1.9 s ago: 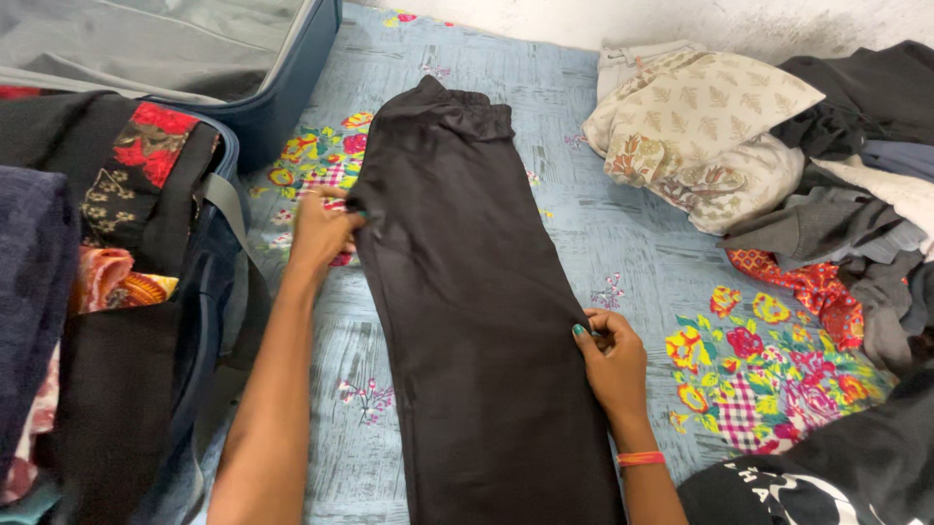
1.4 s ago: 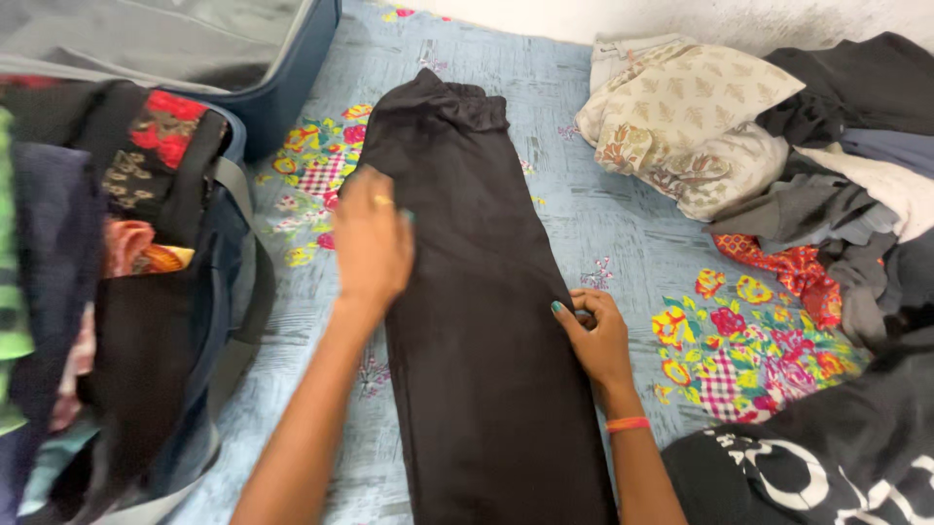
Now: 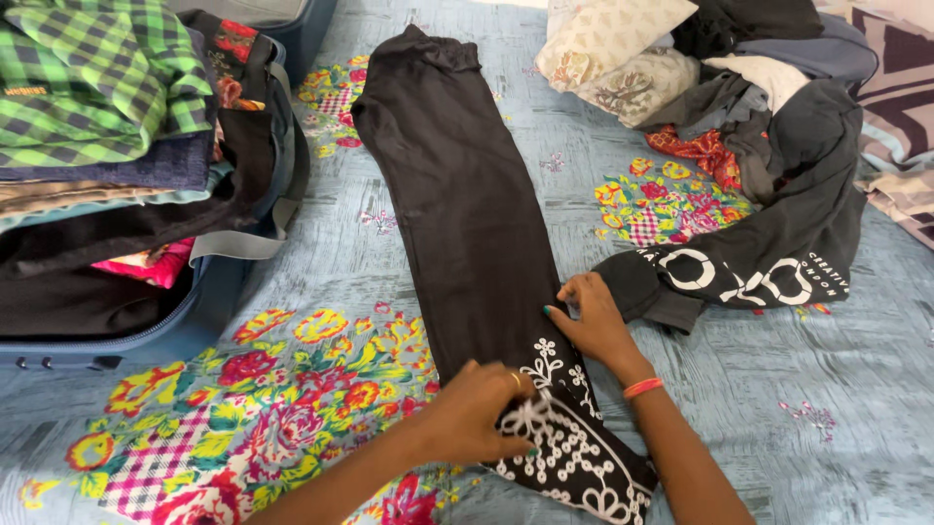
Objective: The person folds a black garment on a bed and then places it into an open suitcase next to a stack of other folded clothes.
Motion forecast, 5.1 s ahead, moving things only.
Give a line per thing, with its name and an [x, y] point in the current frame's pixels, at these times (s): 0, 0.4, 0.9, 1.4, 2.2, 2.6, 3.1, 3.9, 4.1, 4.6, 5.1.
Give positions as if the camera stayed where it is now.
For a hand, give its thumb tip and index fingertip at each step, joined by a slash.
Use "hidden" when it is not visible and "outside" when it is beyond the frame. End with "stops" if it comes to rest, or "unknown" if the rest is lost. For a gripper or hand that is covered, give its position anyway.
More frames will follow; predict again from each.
black pants with white embroidery: [479, 262] [463, 213] [451, 186] [448, 181] [469, 244] [470, 244] [466, 239] [471, 241] [474, 224] [465, 217] [467, 202]
left hand: [528, 444]/[528, 401] [483, 293]/[491, 275] [419, 268]/[401, 256] [449, 293]/[419, 260] [439, 385]/[427, 345] [431, 307]/[415, 288] [429, 295]/[408, 272] [436, 269]/[426, 275] [433, 214]/[428, 213] [422, 208]/[408, 188] [441, 203]/[434, 158]
right hand: [551, 310]/[564, 294] [569, 266]/[554, 267] [541, 252]/[539, 255] [558, 261]/[560, 237] [590, 350]/[579, 341] [541, 274]/[541, 264] [511, 242]/[520, 243] [520, 255]/[526, 266] [523, 198]/[517, 193] [514, 215]/[517, 192] [513, 212]/[509, 177]

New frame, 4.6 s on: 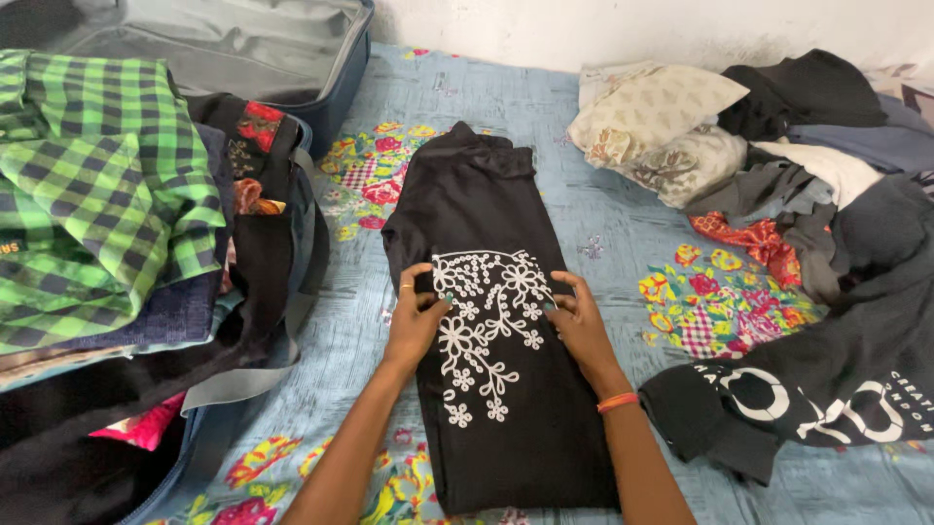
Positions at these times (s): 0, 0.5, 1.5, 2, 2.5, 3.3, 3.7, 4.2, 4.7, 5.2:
black pants with white embroidery: [493, 314] [498, 303] [494, 310] [486, 312] [491, 322] [490, 337] [496, 391] [490, 348] [489, 306] [477, 280]
left hand: [445, 304]/[429, 279] [467, 305]/[461, 253] [475, 363]/[447, 308] [524, 458]/[485, 369] [517, 486]/[506, 422] [474, 518]/[482, 466] [454, 448]/[461, 421] [383, 266]/[374, 262] [399, 260]/[388, 266] [393, 262]/[383, 264]
right hand: [549, 312]/[552, 284] [549, 314]/[547, 273] [535, 341]/[540, 310] [523, 385]/[539, 331] [554, 433]/[566, 373] outside/[562, 483] [585, 520]/[559, 472] [466, 353]/[458, 311] [485, 200]/[482, 199] [463, 151]/[473, 143]

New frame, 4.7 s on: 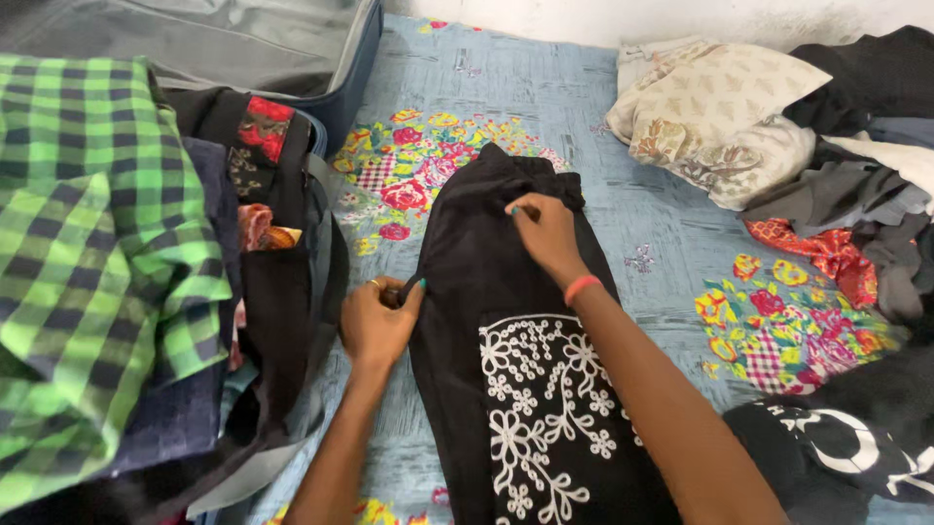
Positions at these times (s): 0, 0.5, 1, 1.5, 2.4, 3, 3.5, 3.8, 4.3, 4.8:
black pants with white embroidery: [522, 343] [505, 306] [505, 293] [507, 293] [513, 305] [517, 311] [527, 335] [527, 352] stops
left hand: [418, 289]/[405, 294] [411, 290]/[399, 291] [409, 288]/[401, 291] [406, 290]/[400, 292] [499, 311]/[468, 257] [514, 340]/[491, 283] [476, 306]/[442, 282] [480, 315]/[450, 288] [484, 335]/[475, 324] [467, 312]/[459, 305]
right hand: [516, 213]/[512, 212] [484, 146]/[496, 137] [492, 164]/[489, 135] [484, 193]/[487, 163] [510, 223]/[513, 182] [526, 212]/[537, 181] [601, 298]/[600, 295] [589, 315]/[598, 308] [578, 326]/[589, 296] [577, 307]/[595, 268]

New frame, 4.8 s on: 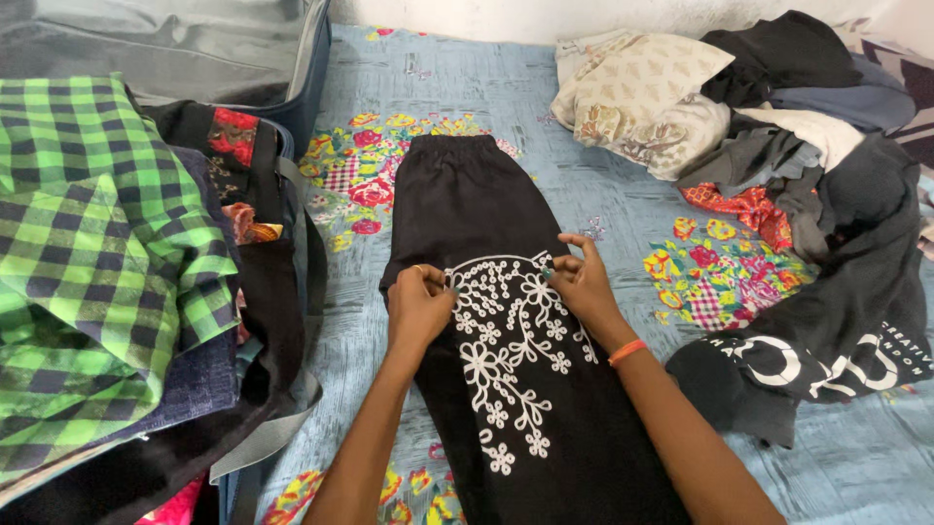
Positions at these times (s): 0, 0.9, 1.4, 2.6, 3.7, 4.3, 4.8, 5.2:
black pants with white embroidery: [511, 324] [517, 326] [509, 317] [507, 341] [499, 347] [495, 322] [505, 321] [512, 321]
left hand: [448, 291]/[440, 286] [470, 266]/[472, 292] [457, 268]/[466, 270] [450, 287]/[432, 248] [489, 273]/[489, 250] [479, 226]/[479, 210] [509, 225]/[501, 209] [516, 292]/[525, 249]
right hand: [547, 276]/[558, 240] [565, 269]/[555, 262] [528, 214]/[525, 208] outside/[463, 463] [555, 379]/[578, 329] [523, 408]/[530, 355] [520, 408]/[530, 350] [516, 406]/[529, 344]

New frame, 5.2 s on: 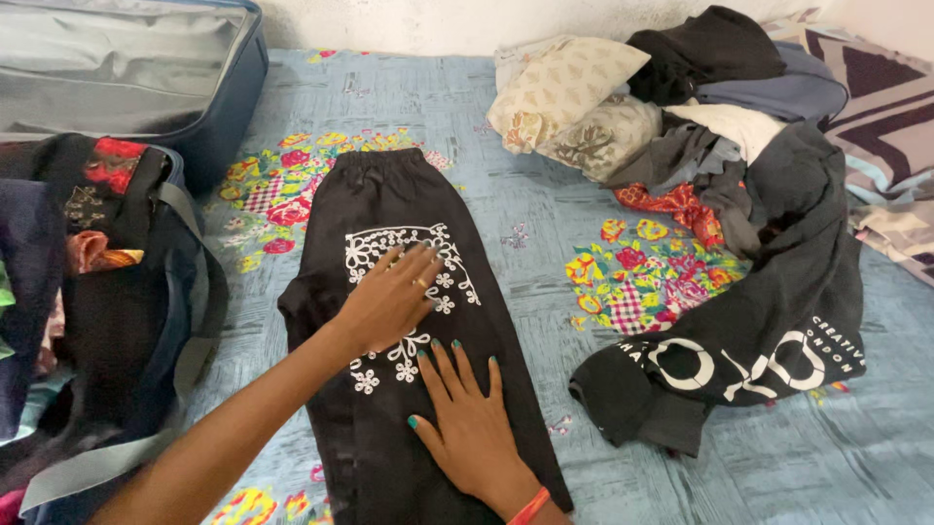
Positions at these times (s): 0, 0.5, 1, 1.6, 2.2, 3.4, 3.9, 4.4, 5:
black pants with white embroidery: [416, 332] [406, 349] [412, 355] [406, 339] [418, 321] stops
left hand: [428, 302]/[435, 259] [420, 328]/[427, 282] [427, 325]/[432, 282] [306, 288]/[268, 264] [319, 282]/[301, 276] [322, 269]/[309, 267] [304, 272]/[287, 265] [353, 269]/[355, 257] [359, 279]/[352, 268]
right hand: [414, 420]/[427, 354] [414, 422]/[437, 354] outside/[305, 497] [376, 458]/[366, 418] [357, 289]/[372, 257] [391, 267]/[394, 267] [397, 270]/[403, 270] [394, 257]/[399, 255] [386, 275]/[371, 264]

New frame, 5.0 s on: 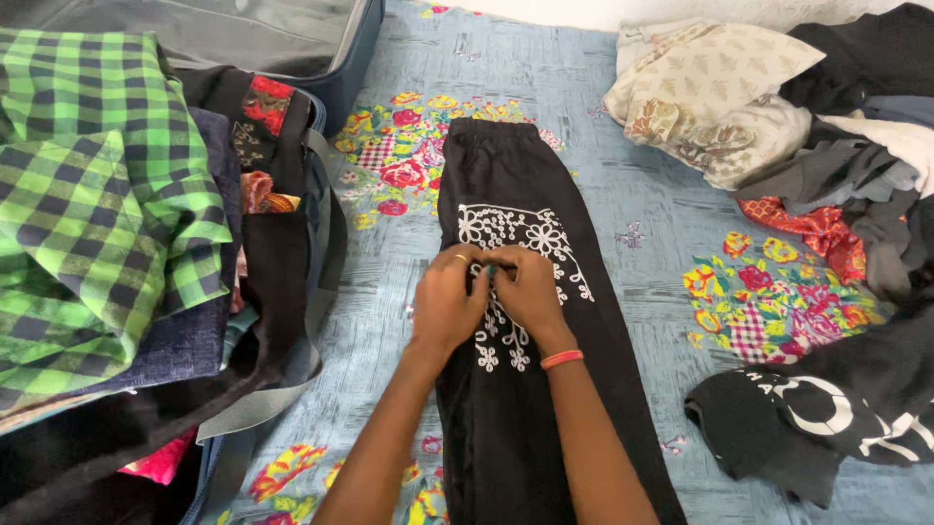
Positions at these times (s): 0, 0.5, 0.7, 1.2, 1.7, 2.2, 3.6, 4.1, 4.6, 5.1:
black pants with white embroidery: [528, 318] [528, 326] [521, 328] [532, 330] [529, 310] [525, 313] [514, 331] [523, 323] stops
left hand: [477, 270]/[472, 257] [479, 287]/[482, 246] [477, 287]/[480, 245] [479, 287]/[477, 243] [490, 284]/[444, 222] [492, 289]/[447, 222] [487, 353]/[492, 300] [491, 332]/[492, 283] [489, 322]/[449, 246] [490, 328]/[478, 266]
right hand: [499, 268]/[485, 254] [508, 273]/[524, 236] [546, 288]/[566, 250] [544, 245]/[537, 211] [523, 241]/[515, 218] [525, 194]/[529, 168] [510, 362]/[505, 308] [567, 310]/[565, 277] [521, 270]/[518, 257] [513, 285]/[511, 247]

